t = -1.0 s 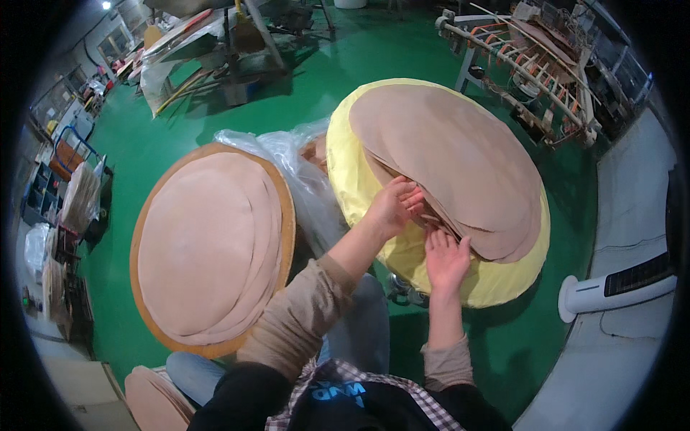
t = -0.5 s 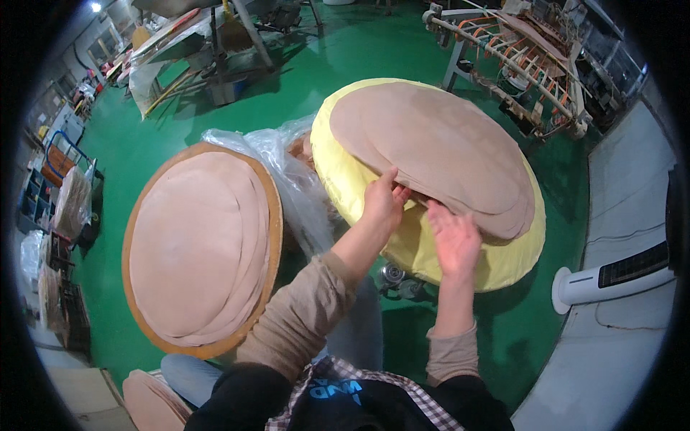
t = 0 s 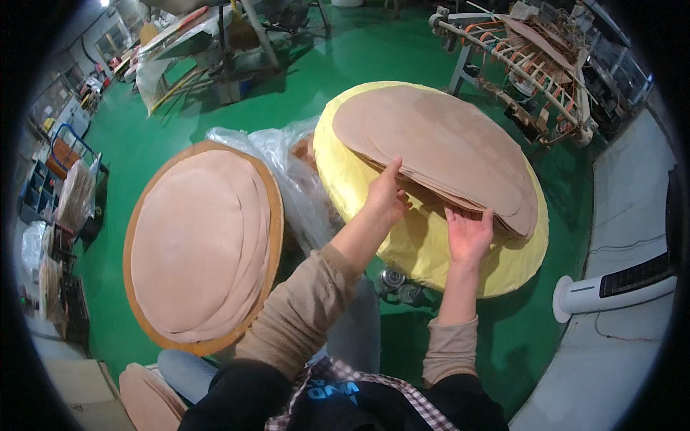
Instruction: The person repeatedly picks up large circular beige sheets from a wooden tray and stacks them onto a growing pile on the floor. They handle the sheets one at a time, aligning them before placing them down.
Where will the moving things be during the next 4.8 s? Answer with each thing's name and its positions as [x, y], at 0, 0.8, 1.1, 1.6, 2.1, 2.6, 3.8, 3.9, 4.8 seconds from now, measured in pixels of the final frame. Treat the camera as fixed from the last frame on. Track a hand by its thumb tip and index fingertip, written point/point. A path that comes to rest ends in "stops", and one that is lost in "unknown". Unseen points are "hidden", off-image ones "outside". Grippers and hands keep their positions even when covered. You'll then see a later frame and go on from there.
stack of round beige sheets: [440, 154] [448, 159] [447, 161] [444, 162] [435, 151] [294, 173] [197, 250] stops
clear plastic cover with rod: [289, 172] [289, 172] [289, 172] [289, 172] [289, 172] hidden [293, 165] [292, 165] [178, 252]
left hand: [401, 160]/[403, 170] [420, 149]/[416, 149] [426, 157]/[419, 155] [424, 172]/[411, 173] [392, 137]/[390, 132] [176, 138]/[183, 136] [223, 336]/[204, 323] [226, 337]/[209, 324] [169, 319]/[168, 315]
right hand: [492, 207]/[476, 190] [508, 218]/[490, 196] [497, 227]/[481, 204] [487, 228]/[474, 212] [518, 260]/[500, 240] [405, 244]/[398, 238] [329, 250]/[335, 245] [328, 250]/[333, 245] [234, 337]/[224, 326]

